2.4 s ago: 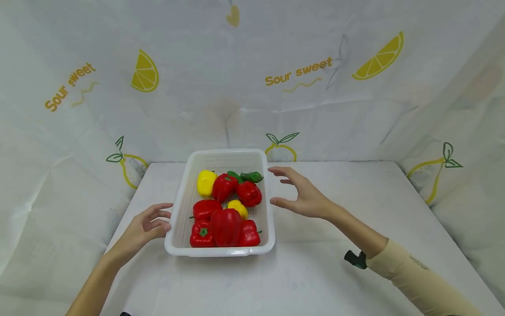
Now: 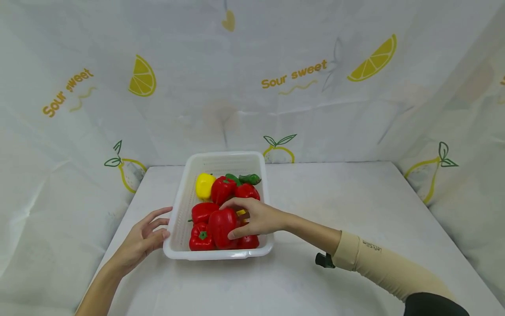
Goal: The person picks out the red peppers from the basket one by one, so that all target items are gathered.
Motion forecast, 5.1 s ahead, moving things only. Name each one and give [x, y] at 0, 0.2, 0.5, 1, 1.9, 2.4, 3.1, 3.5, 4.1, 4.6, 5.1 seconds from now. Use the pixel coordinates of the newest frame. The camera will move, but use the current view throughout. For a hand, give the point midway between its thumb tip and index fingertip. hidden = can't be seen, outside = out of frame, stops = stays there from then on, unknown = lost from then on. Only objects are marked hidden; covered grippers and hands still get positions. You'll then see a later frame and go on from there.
red bell pepper: [224, 228] [225, 225] [229, 215] [236, 200] [260, 170] [275, 161] [285, 155] [286, 157] [288, 160] stops
right hand: [230, 226] [231, 223] [236, 212] [244, 199] [269, 169] [285, 159] [294, 153] [295, 154] [297, 156] [300, 157] [300, 159]

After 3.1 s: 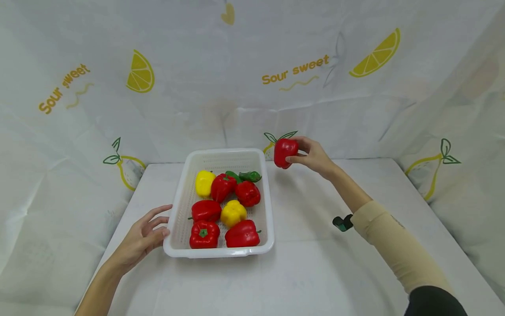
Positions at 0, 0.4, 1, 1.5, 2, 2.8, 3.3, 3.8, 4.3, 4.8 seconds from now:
red bell pepper: [286, 153] [287, 154] [289, 158] [292, 159] [292, 161] [291, 160] [291, 161] stops
right hand: [295, 151] [295, 151] [298, 153] [300, 155] [301, 156] [298, 159] [297, 156] [295, 153] [292, 150] [275, 152]

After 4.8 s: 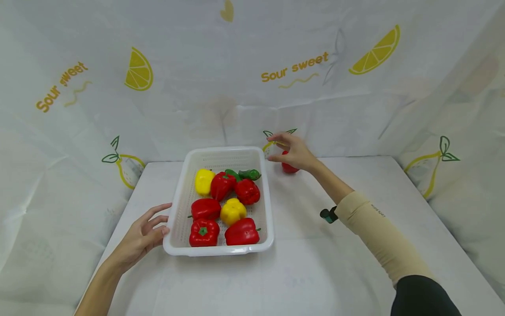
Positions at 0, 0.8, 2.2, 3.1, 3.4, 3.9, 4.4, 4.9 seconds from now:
red bell pepper: [248, 191] [248, 191] [247, 192] [246, 192] [246, 189] [243, 181] [252, 171] [264, 160]
right hand: [275, 150] [250, 180] [246, 193] [246, 193] [246, 190] [245, 182] [255, 171] [271, 158]

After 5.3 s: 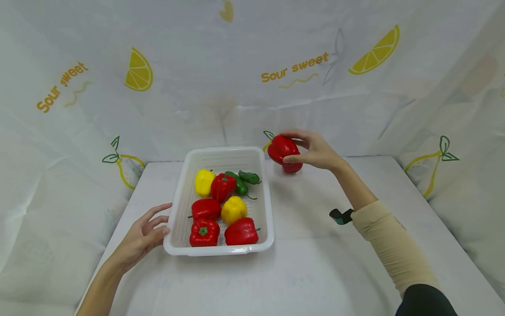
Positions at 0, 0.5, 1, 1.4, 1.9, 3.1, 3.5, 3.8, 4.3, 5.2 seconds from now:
red bell pepper: [282, 149] [307, 144] [319, 148] [317, 153] [316, 156] [313, 159] [310, 166] stops
right hand: [290, 148] [314, 141] [326, 143] [324, 148] [321, 152] [317, 157] [316, 157] [317, 157] [316, 154] [299, 146]

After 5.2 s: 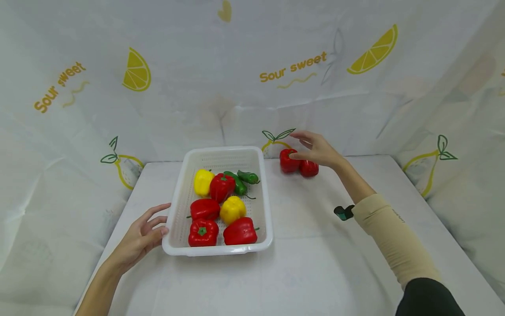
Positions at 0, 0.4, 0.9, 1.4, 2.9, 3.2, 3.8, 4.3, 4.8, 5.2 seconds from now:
red bell pepper: [222, 187] [222, 187] [222, 187] [222, 187] [222, 187] [221, 188] [221, 187] [220, 183] [223, 176] [228, 170]
right hand: [297, 146] [283, 148] [266, 157] [249, 170] [229, 178] [228, 179] [226, 182] [225, 178] [229, 171] [236, 164]

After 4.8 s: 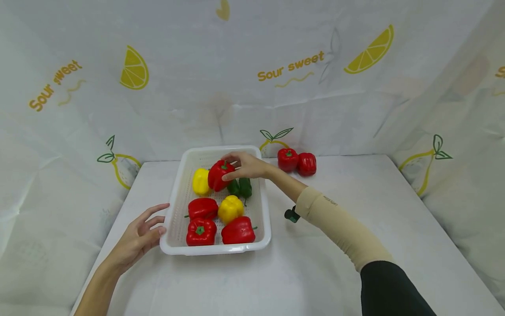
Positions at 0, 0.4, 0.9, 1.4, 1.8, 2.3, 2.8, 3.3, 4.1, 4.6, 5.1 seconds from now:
red bell pepper: [221, 176] [226, 169] [238, 157] [258, 149] [279, 145] [306, 143] [322, 146] [330, 147] [330, 154] [330, 159] [330, 162]
right hand: [227, 170] [234, 163] [250, 152] [271, 144] [293, 140] [320, 138] [338, 140] [346, 143] [345, 149] [344, 154] [346, 157]

